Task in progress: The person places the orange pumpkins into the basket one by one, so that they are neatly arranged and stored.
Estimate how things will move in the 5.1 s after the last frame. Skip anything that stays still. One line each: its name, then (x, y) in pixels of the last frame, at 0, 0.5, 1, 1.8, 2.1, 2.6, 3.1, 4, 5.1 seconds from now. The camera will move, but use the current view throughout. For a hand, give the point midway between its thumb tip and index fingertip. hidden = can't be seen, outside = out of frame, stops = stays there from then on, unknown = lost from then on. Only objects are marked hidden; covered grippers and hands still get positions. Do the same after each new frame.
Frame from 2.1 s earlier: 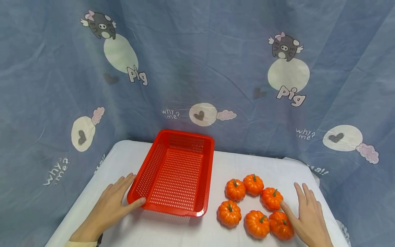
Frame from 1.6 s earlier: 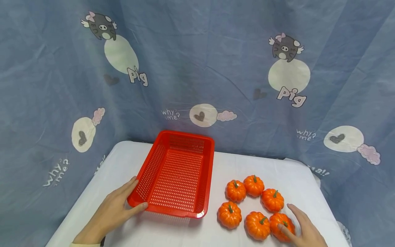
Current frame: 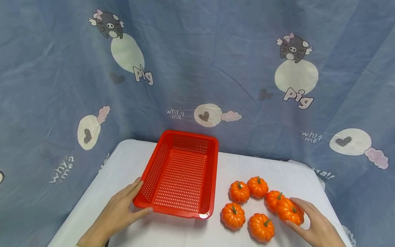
small orange pumpkin: (289, 213) (269, 198) (239, 188) (206, 179) (191, 178) (176, 167) (167, 170) (163, 187) (164, 188)
right hand: (279, 210) (260, 196) (232, 186) (198, 177) (183, 176) (170, 164) (160, 168) (156, 185) (157, 176)

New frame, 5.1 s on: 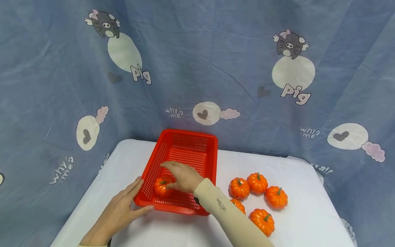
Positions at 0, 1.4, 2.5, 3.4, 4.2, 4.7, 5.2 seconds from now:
small orange pumpkin: (276, 198) (276, 198) (276, 198) (276, 197) (280, 190) (264, 179) (244, 172)
right hand: (158, 175) (220, 170) (269, 185) (269, 195) (273, 188) (258, 176) (238, 170)

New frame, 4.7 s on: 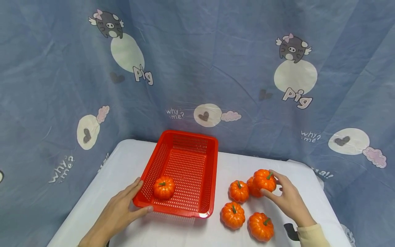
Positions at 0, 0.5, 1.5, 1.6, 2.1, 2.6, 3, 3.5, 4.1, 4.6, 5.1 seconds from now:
small orange pumpkin: (265, 182) (245, 174) (206, 172) (204, 173) (196, 180) (190, 193) stops
right hand: (258, 179) (238, 173) (198, 171) (196, 171) (188, 179) (183, 192) (183, 192) (183, 188) (191, 176) (210, 171) (231, 168)

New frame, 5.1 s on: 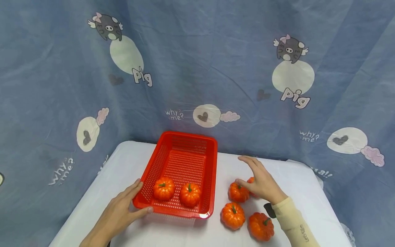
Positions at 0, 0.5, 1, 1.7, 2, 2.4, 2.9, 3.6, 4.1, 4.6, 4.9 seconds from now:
small orange pumpkin: (252, 184) (252, 184) (252, 184) (256, 186) (256, 186) (258, 185) (260, 181) (248, 170) (234, 165) (216, 157) (206, 156)
right hand: (230, 169) (248, 172) (251, 181) (250, 185) (250, 185) (252, 184) (253, 179) (241, 170) (228, 164) (211, 156) (200, 155)

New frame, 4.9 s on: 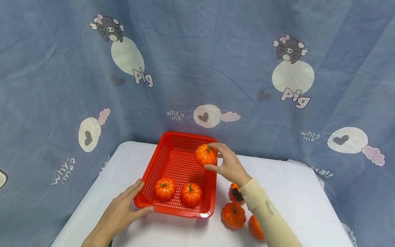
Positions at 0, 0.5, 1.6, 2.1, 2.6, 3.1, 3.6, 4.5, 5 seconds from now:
small orange pumpkin: (206, 155) (187, 147) (170, 153) (168, 162) (168, 166) (169, 167) stops
right hand: (200, 155) (181, 148) (165, 153) (163, 161) (162, 164) (164, 166) (164, 168) (164, 162) (168, 158)

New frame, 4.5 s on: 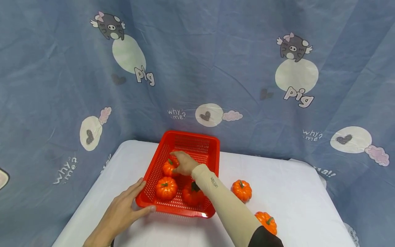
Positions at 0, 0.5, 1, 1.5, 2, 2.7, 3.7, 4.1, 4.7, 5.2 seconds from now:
right hand: (166, 161) (170, 157) (172, 153) (178, 155) (190, 158) (214, 166) (252, 184) (257, 201) (256, 219) (255, 223)

